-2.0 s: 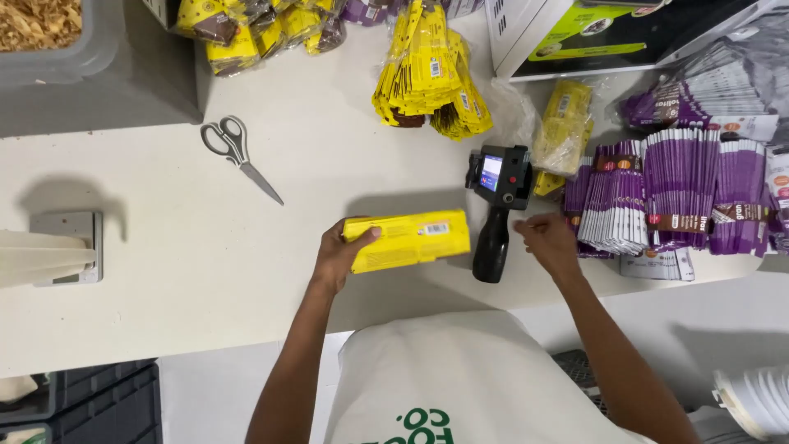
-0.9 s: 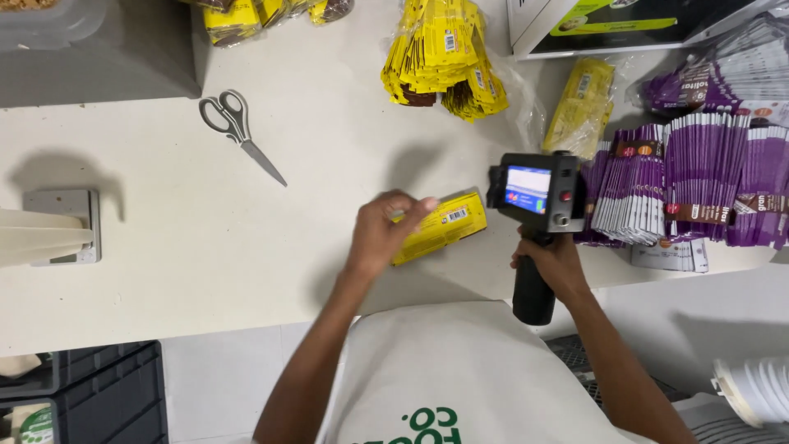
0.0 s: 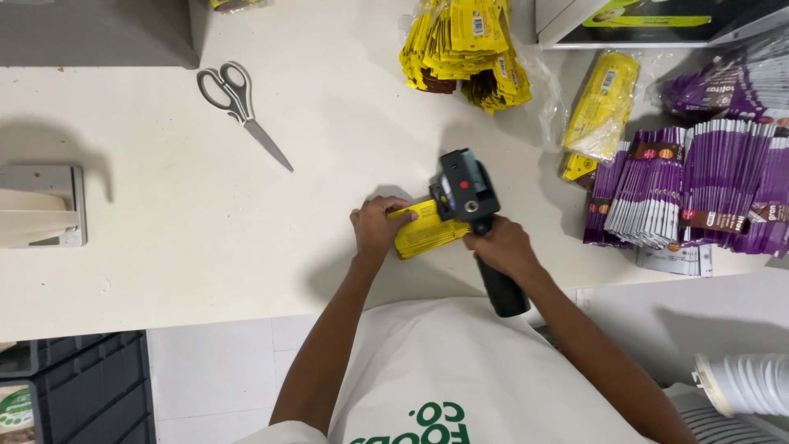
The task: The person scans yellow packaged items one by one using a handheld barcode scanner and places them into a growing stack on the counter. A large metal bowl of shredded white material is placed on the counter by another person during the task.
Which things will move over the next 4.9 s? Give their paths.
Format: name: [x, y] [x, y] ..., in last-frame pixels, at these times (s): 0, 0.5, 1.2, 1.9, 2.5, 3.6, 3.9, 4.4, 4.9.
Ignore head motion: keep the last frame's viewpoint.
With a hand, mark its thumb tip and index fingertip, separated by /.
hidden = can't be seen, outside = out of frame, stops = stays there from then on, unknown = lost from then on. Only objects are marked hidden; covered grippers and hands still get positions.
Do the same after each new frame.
black handheld scanner: [476, 217] [526, 202] [473, 213] [471, 212] [472, 217] [533, 203] [537, 208] [532, 216] [480, 226]
left hand: [413, 215]/[409, 207] [404, 200]/[401, 199] [415, 215]/[412, 204] [415, 207]/[409, 206] [423, 218]/[416, 205] [418, 219]/[416, 210] stops
right hand: [464, 243]/[477, 238] [498, 227]/[517, 232] [460, 241]/[473, 239] [461, 239]/[474, 239] [461, 246]/[474, 246] [507, 227]/[522, 234] [512, 234]/[527, 236] [501, 239]/[519, 239] [466, 253]/[478, 256]

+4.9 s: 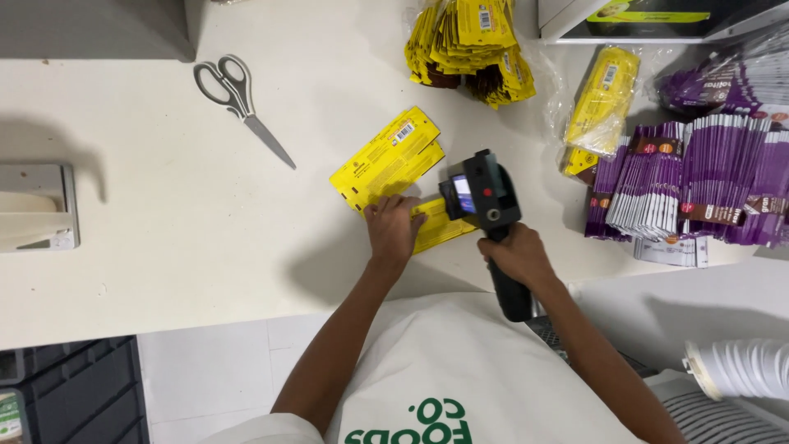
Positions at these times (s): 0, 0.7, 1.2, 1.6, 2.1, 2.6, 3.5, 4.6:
black handheld scanner: [493, 222] [497, 219] [535, 204] [489, 217] [520, 211] [493, 219] [503, 213] [511, 210]
left hand: [424, 217]/[419, 204] [424, 218]/[417, 201] [413, 213]/[410, 211] [426, 216]/[422, 203] [390, 197]/[380, 180] [422, 222]/[417, 211] [429, 218]/[426, 205] [425, 220]/[421, 212]
right hand: [478, 250]/[490, 253] [484, 247]/[495, 250] [513, 227]/[527, 238] [480, 244]/[492, 244] [502, 236]/[514, 248] [482, 245]/[493, 251] [495, 237]/[505, 243] [500, 237]/[514, 241]

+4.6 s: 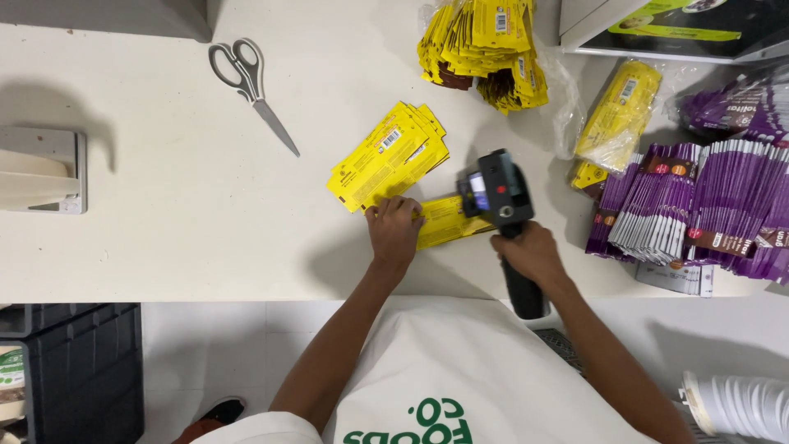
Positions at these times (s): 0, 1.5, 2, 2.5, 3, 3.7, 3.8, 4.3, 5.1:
black handheld scanner: [505, 218] [500, 220] [533, 217] [497, 219] [489, 225] [553, 213] [554, 214] [497, 226] [510, 221]
yellow packet: hidden [448, 218] [410, 180] [393, 172] hidden hidden hidden hidden hidden
left hand: [420, 219]/[417, 212] [423, 221]/[418, 207] [381, 189]/[377, 180] [419, 221]/[416, 210] [423, 221]/[416, 203] [420, 223]/[416, 214] [420, 221]/[415, 213] [421, 221]/[417, 210] [419, 216]/[411, 205]
right hand: [492, 244]/[506, 249] [486, 244]/[499, 251] [510, 237]/[521, 249] [485, 244]/[499, 249] [475, 251]/[488, 257] [526, 233]/[538, 242] [523, 235]/[539, 240] [484, 254]/[494, 255] [492, 246]/[505, 254]

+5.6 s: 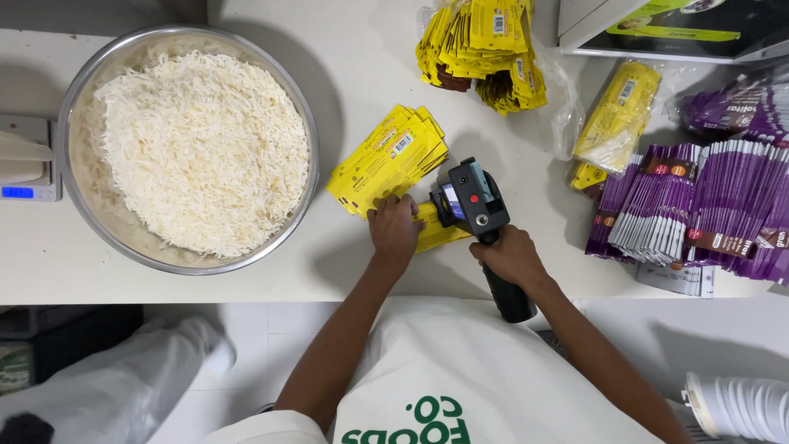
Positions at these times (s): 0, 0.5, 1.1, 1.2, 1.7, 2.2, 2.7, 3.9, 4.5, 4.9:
black handheld scanner: [481, 227] [507, 222] [544, 207] [549, 207] [541, 213] [476, 226] [547, 213] [480, 225] [493, 225] [521, 217]
left hand: [421, 225]/[414, 217] [407, 205]/[399, 193] [416, 222]/[416, 213] [418, 222]/[416, 213] [417, 215]/[415, 211] [424, 219]/[419, 208] [422, 219]/[418, 209] [427, 219]/[421, 207] [426, 221]/[417, 210] [422, 220]/[415, 209]
right hand: [472, 250]/[485, 251] [489, 245]/[502, 254] [521, 231]/[531, 244] [519, 230]/[534, 236] [514, 235]/[531, 244] [468, 253]/[479, 254] [519, 236]/[534, 242] [468, 247]/[482, 251] [478, 251]/[491, 259] [507, 240]/[517, 248]

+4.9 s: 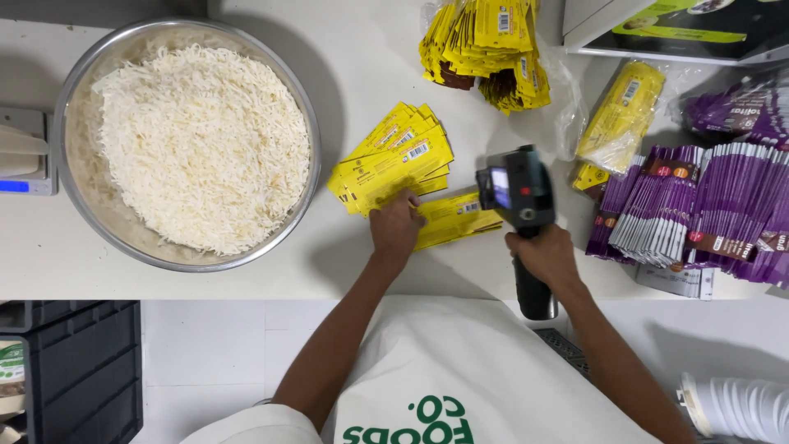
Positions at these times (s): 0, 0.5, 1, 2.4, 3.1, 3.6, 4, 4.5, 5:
black handheld scanner: [523, 218] [479, 225] [540, 221] [492, 223] [476, 227] [528, 218] [489, 222] [520, 221] [519, 216]
yellow packet: hidden [448, 219] [423, 181] hidden hidden hidden hidden hidden hidden
yellow packet: hidden hidden hidden hidden [447, 220] [410, 170] [403, 172] hidden hidden
left hand: [423, 220]/[416, 209] [423, 217]/[417, 207] [396, 191]/[387, 180] [422, 220]/[417, 209] [425, 221]/[420, 207] [393, 188]/[386, 175] [424, 220]/[421, 206] [402, 195]/[396, 183] [420, 219]/[418, 213]
right hand: [508, 241]/[518, 249] [469, 249]/[479, 253] [516, 242]/[526, 257] [480, 246]/[494, 250] [467, 251]/[477, 254] [506, 238]/[517, 249] [479, 246]/[488, 249] [499, 246]/[509, 254] [501, 240]/[514, 248]

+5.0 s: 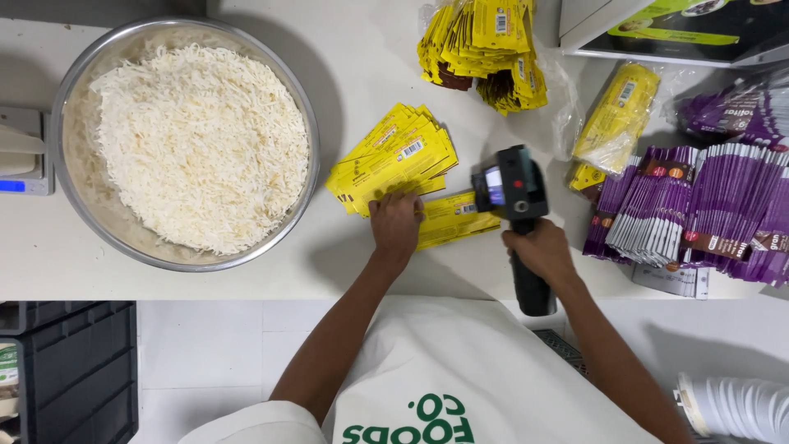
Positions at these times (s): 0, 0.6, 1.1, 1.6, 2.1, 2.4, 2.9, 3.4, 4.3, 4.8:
black handheld scanner: [518, 215] [479, 222] [512, 219] [520, 210] [553, 233] [569, 248] [605, 247] [614, 263] [578, 250] [580, 255]
stack of yellow packets: [449, 221] [449, 221] [449, 221] [449, 221] [449, 221] [454, 216] [461, 236] [504, 252] [522, 250] [522, 250]
left hand: [419, 217]/[417, 211] [428, 217]/[422, 203] [408, 188]/[395, 170] [421, 212]/[419, 206] [407, 181]/[375, 121] [445, 237]/[443, 184] [457, 254]/[452, 217] [482, 257]/[481, 226] [499, 240]/[497, 234] [503, 241]/[498, 230]
right hand: [500, 238]/[513, 246] [472, 247]/[481, 249] [494, 243]/[505, 256] [505, 235]/[514, 238] [517, 251]/[534, 252] [531, 266]/[546, 269] [570, 267]/[574, 270] [589, 284]/[591, 296] [566, 273]/[573, 277] [567, 278]/[572, 284]

